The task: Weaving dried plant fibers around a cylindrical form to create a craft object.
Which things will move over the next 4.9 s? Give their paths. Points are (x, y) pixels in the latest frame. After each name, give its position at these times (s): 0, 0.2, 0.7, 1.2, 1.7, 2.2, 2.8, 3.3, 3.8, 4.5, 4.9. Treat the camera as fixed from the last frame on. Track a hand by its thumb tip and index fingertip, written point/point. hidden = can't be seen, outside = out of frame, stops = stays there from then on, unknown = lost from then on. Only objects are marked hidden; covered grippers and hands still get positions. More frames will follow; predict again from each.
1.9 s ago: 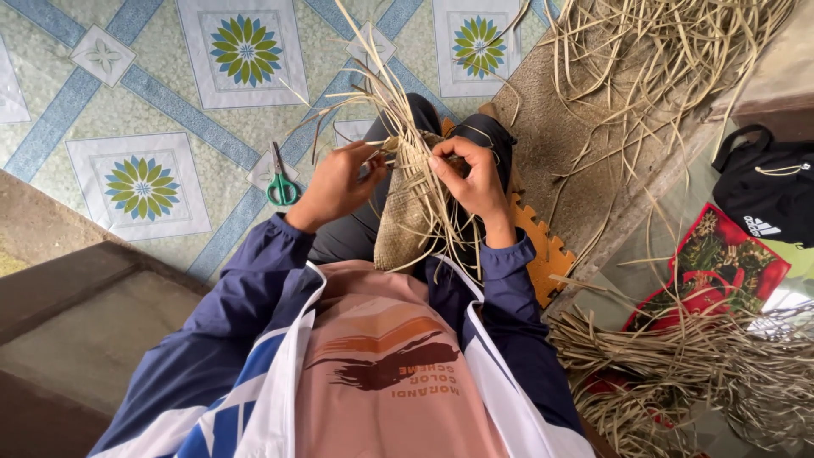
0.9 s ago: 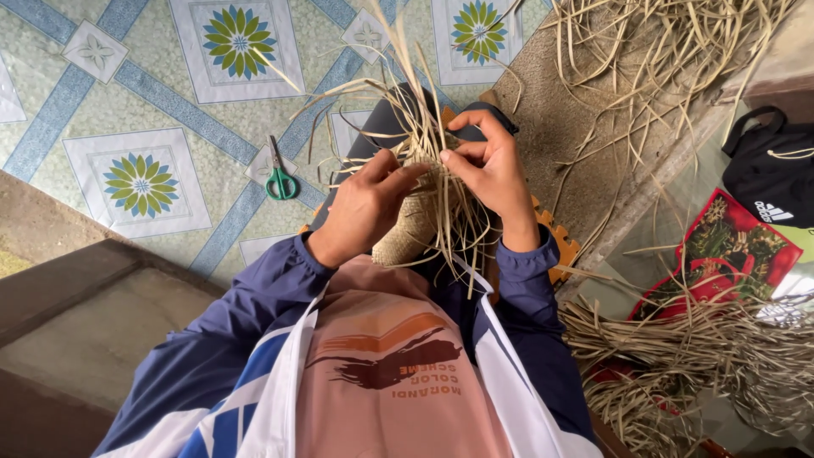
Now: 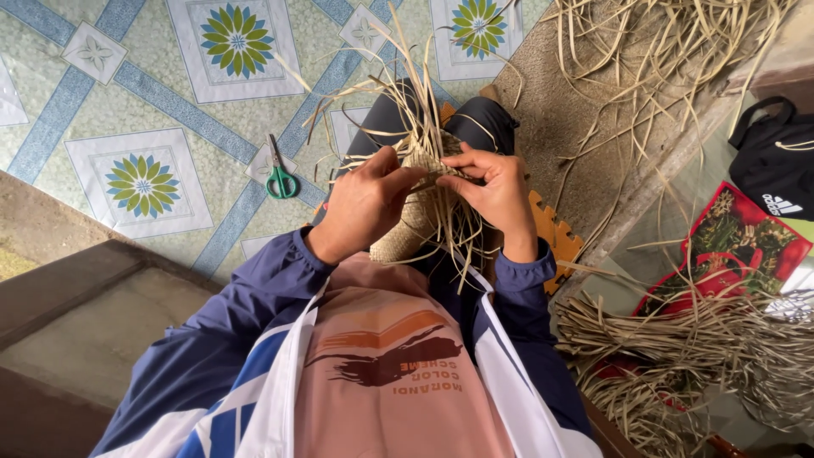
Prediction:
woven fiber cylinder: (412, 204) (413, 204) (413, 204) (415, 205) (413, 203) (413, 202) (418, 202) (418, 200) (397, 187) (390, 184) (400, 189)
long dried fiber strand: hidden hidden hidden hidden hidden (433, 112) (475, 46) (488, 15) hidden hidden hidden
left hand: (409, 177)/(421, 178) (410, 177)/(418, 178) (421, 174)/(428, 170) (429, 177)/(430, 178) (424, 176)/(424, 170) (425, 176)/(425, 172) (425, 177)/(429, 170) (426, 170)/(431, 163) (307, 143)/(304, 135) (283, 187)/(274, 186) (283, 181)/(267, 173)
right hand: (438, 177)/(441, 160) (435, 178)/(440, 160) (436, 178)/(440, 160) (438, 155)/(440, 141) (437, 145)/(438, 123) (446, 164)/(448, 155) (464, 68)/(466, 59) outside (450, 123)/(449, 115) (396, 120)/(380, 95) (416, 124)/(404, 107)

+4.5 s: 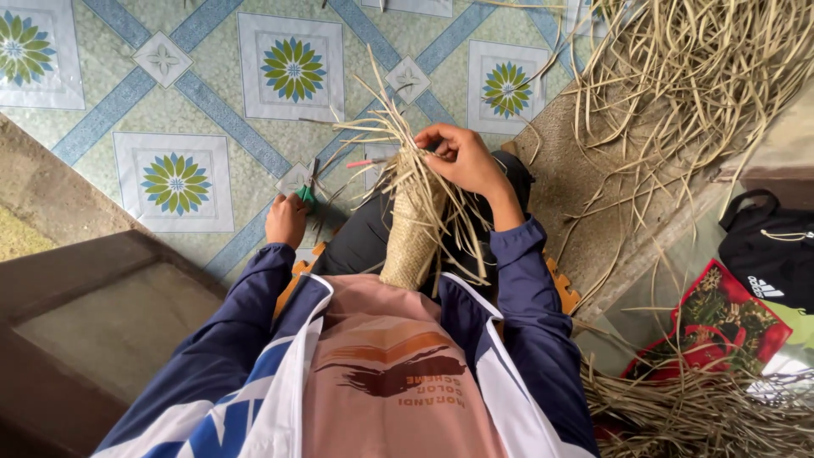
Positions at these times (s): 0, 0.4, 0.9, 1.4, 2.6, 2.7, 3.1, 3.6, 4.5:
woven fiber cylinder: (415, 216) (422, 222) (431, 214) (435, 218) (435, 218) (435, 218) (435, 218) (442, 228) (428, 232)
green-handled scissors: (308, 190) (308, 189) (317, 166) (437, 153) (446, 154) (402, 150) (342, 214) (333, 199) (333, 199)
long dried fiber strand: hidden hidden (440, 39) (507, 21) (528, 43) (546, 31) (565, 58) (643, 149) hidden
left hand: (307, 211)/(299, 209) (307, 206)/(294, 198) (328, 180)/(315, 165) (435, 171)/(436, 139) (440, 167)/(448, 144) (404, 153)/(407, 128) (340, 184)/(338, 178) (468, 156)/(465, 161) (437, 188)/(443, 187)
right hand: (427, 160)/(417, 138) (445, 166)/(436, 151) (450, 138)/(450, 124) (469, 129)/(471, 105) (479, 133)/(486, 100) (484, 132)/(495, 98) (503, 118)/(528, 84) (560, 192)/(583, 177) (452, 164)/(440, 162)

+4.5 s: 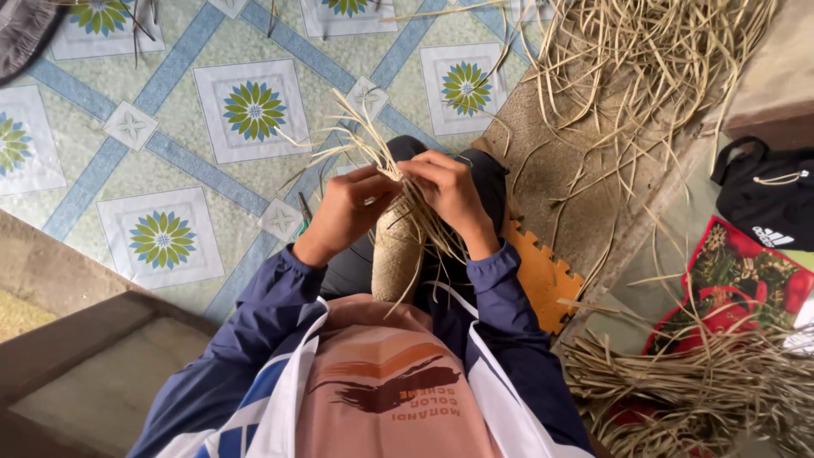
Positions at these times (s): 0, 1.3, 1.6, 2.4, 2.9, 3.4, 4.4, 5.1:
thin pink weaving tool: hidden (439, 163) (440, 163) (438, 173) (431, 179) (430, 182) (430, 191) hidden
left hand: (395, 196)/(400, 194) (399, 182)/(400, 175) (399, 181)/(402, 181) (392, 184)/(410, 177) (412, 178)/(406, 174) (414, 195)/(417, 182) (415, 202)/(420, 193) (412, 200)/(420, 190)
right hand: (408, 169)/(395, 169) (443, 158)/(442, 163) (442, 163)/(442, 165) (441, 170)/(440, 172) (435, 176)/(434, 177) (433, 178)/(433, 179) (434, 185)/(435, 185) (431, 185)/(439, 189)

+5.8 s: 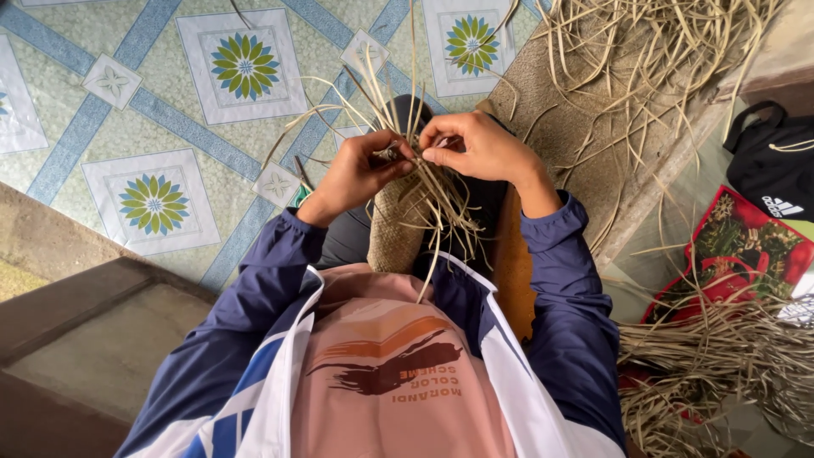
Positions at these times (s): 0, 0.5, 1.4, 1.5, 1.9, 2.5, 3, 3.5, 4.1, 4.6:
thin pink weaving tool: hidden hidden (422, 156) (423, 154) (427, 149) (426, 152) (404, 164) (412, 164) hidden hidden
left hand: (413, 169)/(415, 158) (415, 170)/(415, 159) (411, 183)/(395, 181) (420, 177)/(403, 173) (400, 168)/(407, 167) (404, 169)/(408, 173) (365, 185)/(370, 189) (371, 198)/(374, 198) (406, 185)/(405, 176) (436, 179)/(436, 171)
right hand: (423, 155)/(426, 151) (422, 163)/(431, 163) (421, 159)/(420, 154) (423, 158)/(421, 153) (424, 153)/(421, 146) (426, 157)/(424, 151) (427, 157)/(421, 154) (420, 156)/(428, 152) (421, 187)/(435, 185) (427, 184)/(431, 166)

